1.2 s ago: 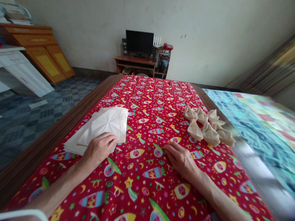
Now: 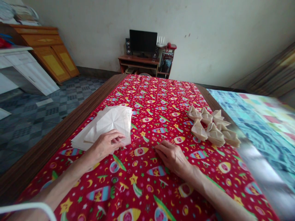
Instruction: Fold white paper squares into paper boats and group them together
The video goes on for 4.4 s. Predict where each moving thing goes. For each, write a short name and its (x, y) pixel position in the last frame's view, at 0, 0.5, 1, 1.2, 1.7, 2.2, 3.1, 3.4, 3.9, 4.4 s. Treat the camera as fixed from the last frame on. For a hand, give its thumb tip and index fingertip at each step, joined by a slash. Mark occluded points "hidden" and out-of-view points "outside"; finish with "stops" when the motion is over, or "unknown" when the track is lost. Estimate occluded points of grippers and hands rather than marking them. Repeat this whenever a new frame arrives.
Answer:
white creased paper sheet: (114, 124) (115, 123) (143, 131) (159, 136) (158, 145) (159, 145) (159, 140) (159, 139) stops
left hand: (126, 143)/(125, 139) (123, 139)/(124, 141) (123, 139)/(128, 127) (131, 150)/(137, 134) (133, 141)/(137, 137) (143, 152)/(157, 145) (148, 141)/(143, 148) (148, 141)/(144, 145) (157, 143)/(163, 135) (162, 151)/(167, 140)
right hand: (158, 149)/(155, 152) (130, 139)/(131, 140) (166, 142)/(160, 140) (181, 152)/(175, 150) (179, 165)/(173, 164) (180, 167)/(173, 163) (173, 143)/(177, 151) (173, 142)/(176, 150) stops

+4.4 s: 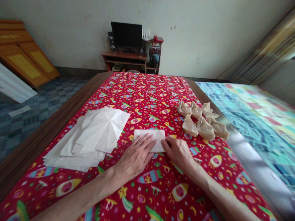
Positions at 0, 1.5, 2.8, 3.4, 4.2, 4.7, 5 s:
white creased paper sheet: (151, 139) (150, 141) (150, 139) (152, 138) (152, 146) stops
left hand: (152, 154)/(158, 141) (139, 165)/(148, 154) (140, 153)/(143, 138) (138, 147)/(148, 140) (141, 154)/(144, 155) (141, 145)/(143, 128) (141, 145)/(146, 133)
right hand: (164, 141)/(167, 148) (162, 172)/(157, 150) (150, 154)/(145, 148) (156, 150)/(148, 144) (165, 158)/(163, 161) (162, 150)/(167, 157) (162, 148)/(168, 157)

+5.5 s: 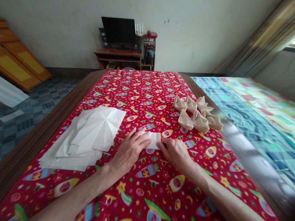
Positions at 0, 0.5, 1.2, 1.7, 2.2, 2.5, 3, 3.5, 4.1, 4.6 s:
white creased paper sheet: (151, 141) (151, 139) (150, 138) (149, 140) (149, 141) (150, 135) (150, 138) (149, 137) stops
left hand: (144, 145)/(152, 141) (139, 151)/(153, 142) (140, 153)/(154, 145) (124, 157)/(143, 149) (133, 149)/(141, 148) (127, 144)/(141, 136) (144, 154)/(150, 150) (144, 149)/(141, 153) (142, 144)/(140, 148) (143, 145)/(139, 150)
right hand: (159, 143)/(164, 150) (159, 143)/(164, 150) (153, 168)/(151, 146) (163, 166)/(158, 150) (159, 143)/(163, 144) (161, 137)/(163, 142) (156, 154)/(155, 156) (160, 156)/(157, 157) (159, 157)/(154, 150) (159, 156)/(154, 149)

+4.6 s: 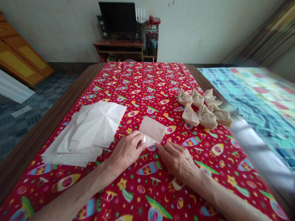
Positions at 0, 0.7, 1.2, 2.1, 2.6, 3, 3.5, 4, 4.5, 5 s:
white creased paper sheet: (152, 132) (152, 131) (151, 132) (150, 133) (148, 134) (158, 142) (154, 140) (153, 138) stops
left hand: (145, 142)/(141, 147) (146, 146)/(155, 141) (141, 155)/(154, 144) (126, 161)/(145, 149) (135, 155)/(144, 148) (145, 137)/(150, 133) (133, 155)/(150, 147) (135, 155)/(149, 148) (138, 159)/(151, 149) (139, 160)/(154, 150)
right hand: (161, 153)/(156, 145) (161, 151)/(157, 148) (162, 151)/(158, 149) (163, 151)/(159, 148) (168, 131)/(159, 128) (162, 159)/(159, 158) (159, 159)/(156, 160) (158, 143)/(164, 150) (158, 143)/(164, 148) (161, 142)/(163, 142)

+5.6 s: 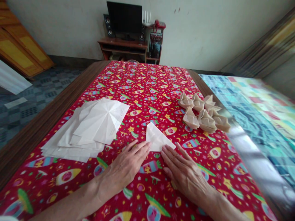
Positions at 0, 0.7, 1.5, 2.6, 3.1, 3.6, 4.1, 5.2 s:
left hand: (136, 160)/(153, 150) (139, 157)/(154, 150) (151, 139)/(158, 124) (149, 134)/(152, 121) (148, 130)/(149, 129) (146, 131)/(145, 134) (140, 138)/(145, 136) (146, 148)/(153, 137)
right hand: (167, 167)/(160, 153) (171, 165)/(164, 156) (168, 149)/(171, 141) (163, 131)/(160, 124) (159, 130)/(160, 127) (163, 130)/(164, 133) (166, 136)/(162, 136) (166, 149)/(161, 135)

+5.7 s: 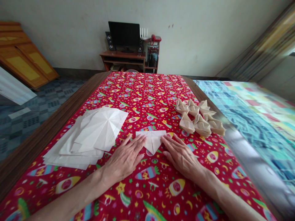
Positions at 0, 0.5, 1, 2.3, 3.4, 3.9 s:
left hand: (142, 155)/(149, 140) (144, 137)/(144, 128) (145, 140)/(142, 133) (142, 144)/(141, 147) (141, 136)/(138, 142) (140, 137)/(136, 141)
right hand: (165, 152)/(161, 138) (159, 139)/(161, 139) (161, 138)/(160, 128) (163, 144)/(161, 146) (164, 140)/(166, 143) (164, 140)/(166, 141)

